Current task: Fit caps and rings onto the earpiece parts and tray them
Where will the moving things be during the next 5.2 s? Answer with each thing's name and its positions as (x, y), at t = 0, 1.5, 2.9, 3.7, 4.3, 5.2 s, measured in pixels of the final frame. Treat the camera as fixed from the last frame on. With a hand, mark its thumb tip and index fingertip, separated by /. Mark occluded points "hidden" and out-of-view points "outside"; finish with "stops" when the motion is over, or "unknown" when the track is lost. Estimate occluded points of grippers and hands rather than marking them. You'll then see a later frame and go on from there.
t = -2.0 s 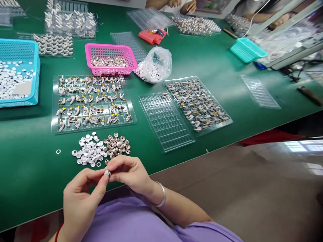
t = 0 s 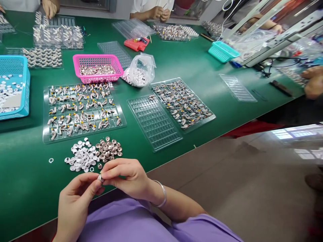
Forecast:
white and rose-gold earpiece: (101, 178) (106, 175) (104, 180) (103, 181) (108, 188) (117, 213)
left hand: (100, 182)/(97, 178) (106, 177)/(105, 198) (102, 184)/(106, 198) (103, 185)/(107, 196) (107, 192)/(109, 206) unknown
right hand: (104, 183)/(100, 182) (107, 181)/(108, 174) (108, 184)/(106, 184) (109, 186)/(105, 186) (109, 204)/(113, 188) outside/(122, 218)

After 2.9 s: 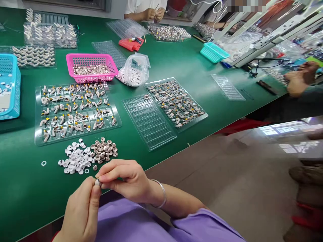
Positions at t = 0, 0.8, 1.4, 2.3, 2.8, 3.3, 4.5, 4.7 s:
white and rose-gold earpiece: (97, 183) (97, 184) (102, 192) (111, 217) (113, 216) (105, 202) (101, 185) (103, 182)
left hand: (96, 187)/(100, 201) (97, 188)/(101, 199) (101, 195)/(104, 210) unknown
right hand: (102, 188)/(100, 187) (102, 189)/(99, 189) (102, 208)/(107, 191) outside/(116, 222) (112, 238)/(123, 229) (100, 232)/(114, 213) (108, 191)/(102, 187) (107, 188)/(102, 180)

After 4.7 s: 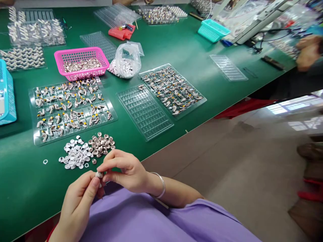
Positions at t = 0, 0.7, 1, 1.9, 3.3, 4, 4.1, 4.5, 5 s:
white and rose-gold earpiece: (99, 175) (99, 173) (100, 173) (100, 177) (103, 171) (104, 171) (104, 171) (101, 172) (100, 173)
left hand: (97, 179)/(102, 192) (100, 176)/(101, 193) (101, 176)/(101, 194) (101, 180)/(103, 195) (103, 176)/(107, 193) (104, 178)/(108, 192) (104, 177)/(108, 191) (101, 176)/(105, 192) (101, 177)/(104, 192)
right hand: (102, 180)/(97, 173) (101, 179)/(97, 172) (102, 178)/(97, 172) (103, 180)/(98, 176) (105, 173)/(101, 169) (106, 173)/(102, 169) (106, 173)/(103, 169) (103, 177)/(100, 168) (101, 178)/(99, 170)

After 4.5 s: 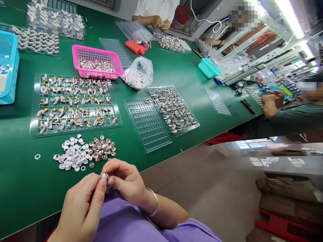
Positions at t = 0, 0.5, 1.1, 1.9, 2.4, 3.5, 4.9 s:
white and rose-gold earpiece: (104, 177) (103, 177) (103, 181) (103, 181) (109, 191) (101, 183) (146, 89)
left hand: (105, 182)/(106, 200) (105, 182)/(105, 200) (105, 186)/(103, 206) (105, 185)/(104, 202) (114, 194)/(108, 218) (91, 183)/(104, 180) unknown
right hand: (106, 183)/(105, 173) (105, 184)/(102, 174) (107, 188)/(103, 179) (109, 186)/(102, 180) (112, 197)/(111, 195) (103, 193)/(105, 183) (143, 87)/(144, 88)

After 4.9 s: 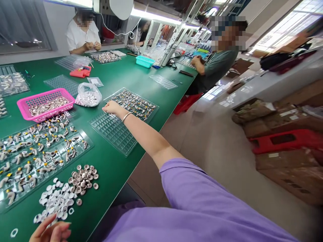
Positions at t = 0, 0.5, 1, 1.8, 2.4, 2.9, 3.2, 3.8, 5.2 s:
white and rose-gold earpiece: (104, 110) (105, 112) (110, 117) stops
white earpiece with yellow tab: (72, 153) (72, 153) (72, 153) (70, 161) (74, 224) (75, 225) (78, 240) outside outside
right hand: (101, 109)/(103, 109) (102, 110)/(105, 109) (91, 139)/(90, 138) (72, 165)/(74, 165) (73, 239)/(73, 221) (79, 230)/(80, 231) outside outside outside

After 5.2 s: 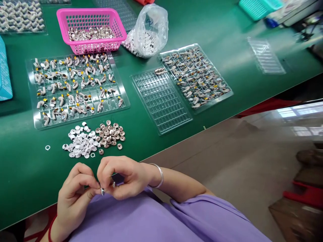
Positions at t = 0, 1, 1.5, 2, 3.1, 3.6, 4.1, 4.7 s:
white earpiece with yellow tab: (106, 189) (108, 186) (110, 182) (114, 187) (122, 157) (116, 153) (113, 155) (105, 161)
small white round cap: hidden hidden hidden hidden (85, 150) (78, 147) (87, 152) (99, 157)
left hand: (98, 184)/(98, 190) (100, 181)/(100, 188) (100, 180)/(100, 188) (99, 184)/(106, 191) (85, 151)/(85, 148) (76, 151)/(77, 144) (87, 155)/(85, 150) (101, 162)/(99, 155)
right hand: (104, 193)/(106, 188) (108, 190)/(113, 187) (111, 184)/(118, 184) (114, 191)/(119, 185) (122, 159)/(125, 153) (115, 156)/(119, 148) (113, 160)/(114, 157) (106, 164)/(106, 162)

